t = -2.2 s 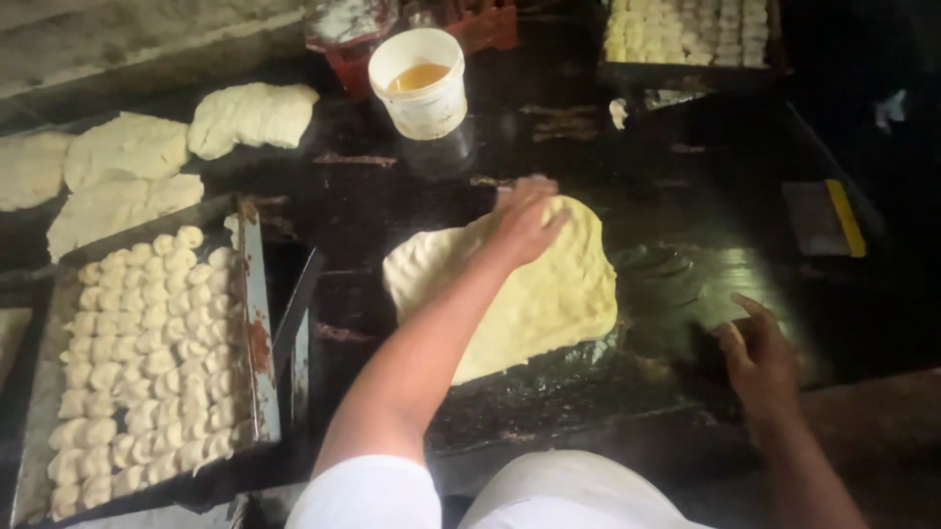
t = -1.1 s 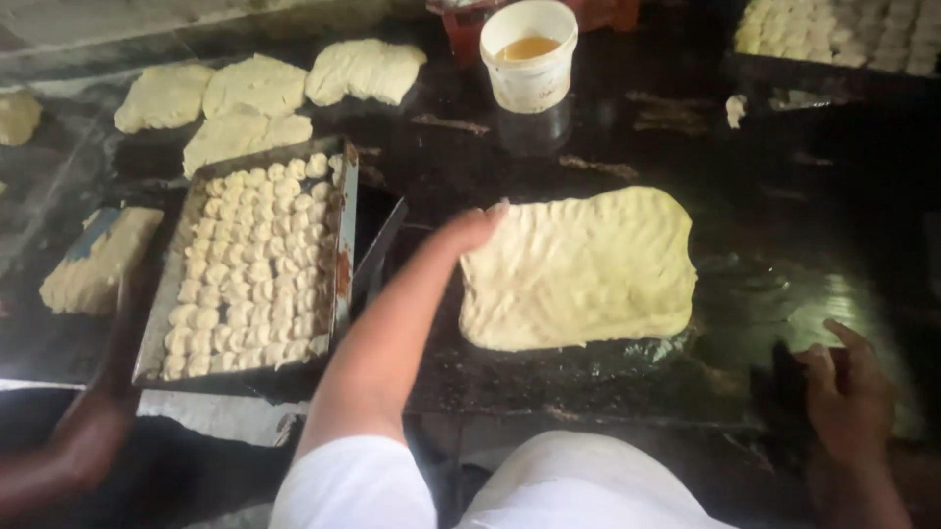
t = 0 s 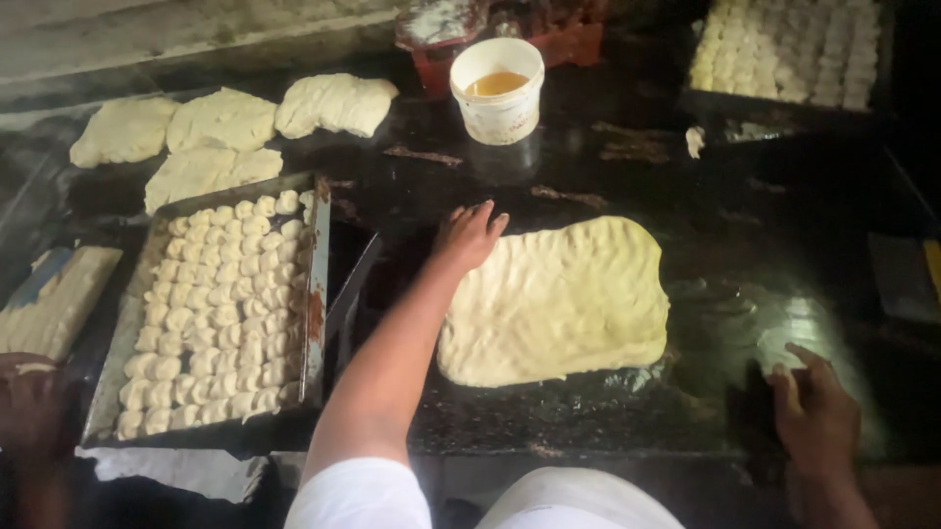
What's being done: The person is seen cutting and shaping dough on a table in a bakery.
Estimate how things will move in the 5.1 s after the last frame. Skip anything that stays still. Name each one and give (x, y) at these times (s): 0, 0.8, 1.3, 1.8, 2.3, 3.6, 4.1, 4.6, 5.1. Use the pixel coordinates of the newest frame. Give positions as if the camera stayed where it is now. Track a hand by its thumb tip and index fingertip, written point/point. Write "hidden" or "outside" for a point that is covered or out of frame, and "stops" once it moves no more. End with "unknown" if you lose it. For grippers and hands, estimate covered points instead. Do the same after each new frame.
flattened dough sheet: (554, 303) (531, 306) (521, 299) (533, 286) (524, 291) (550, 282) (549, 292) (553, 301) (543, 304)
left hand: (504, 221)/(488, 202) (556, 246)/(536, 211) (609, 256)/(601, 217) (649, 311)/(643, 264) (680, 371)/(651, 313) (498, 382)/(482, 336) (493, 299)/(464, 283) (490, 263)/(461, 231) (555, 237)/(527, 207)
right hand: (779, 371)/(793, 345) (752, 373)/(767, 349) (748, 367)/(760, 346) (754, 359)/(767, 340) (743, 362)/(754, 339) (781, 366)/(783, 353) (779, 373)/(782, 355) (784, 377)/(790, 352) (771, 366)/(779, 345)

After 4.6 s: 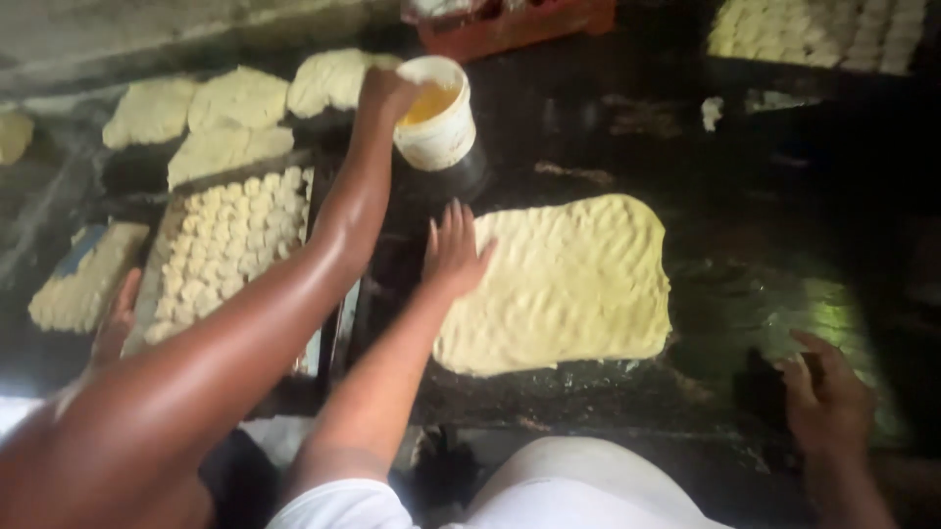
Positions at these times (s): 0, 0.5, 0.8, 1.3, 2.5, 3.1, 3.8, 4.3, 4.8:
flattened dough sheet: (554, 287) (544, 291) (540, 288) (532, 274) (534, 258) (536, 249) (540, 274) (571, 273) (553, 263)
dough scraper with yellow handle: (900, 244) (900, 244) (900, 244) (900, 244) (900, 244) (900, 244) (900, 244) (900, 283) (899, 322)
left hand: (491, 249)/(462, 217) (556, 223)/(528, 192) (595, 226)/(577, 197) (643, 236)/(630, 193) (683, 352)/(655, 283) (682, 238)/(670, 198) (634, 361)/(622, 314) (577, 341)/(564, 301) (494, 327)/(490, 291)
right hand: (789, 363)/(796, 337) (776, 352)/(785, 330) (771, 348)/(779, 331) (764, 336)/(772, 322) (767, 304)/(764, 290) (767, 305)/(769, 290) (886, 259)/outside unknown

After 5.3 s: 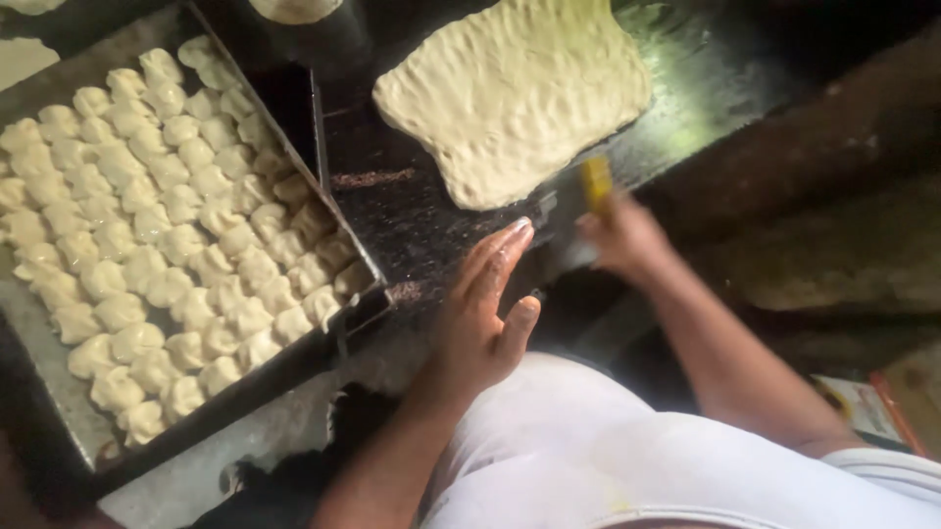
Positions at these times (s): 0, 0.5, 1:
dough scraper with yellow handle: (573, 198) (492, 137) (491, 176)
left hand: (536, 297)/(525, 230) (391, 449)/(401, 375) (215, 403)/(209, 391)
right hand: (584, 220)/(593, 204) (556, 159)/(541, 128) (534, 162)/(548, 135)

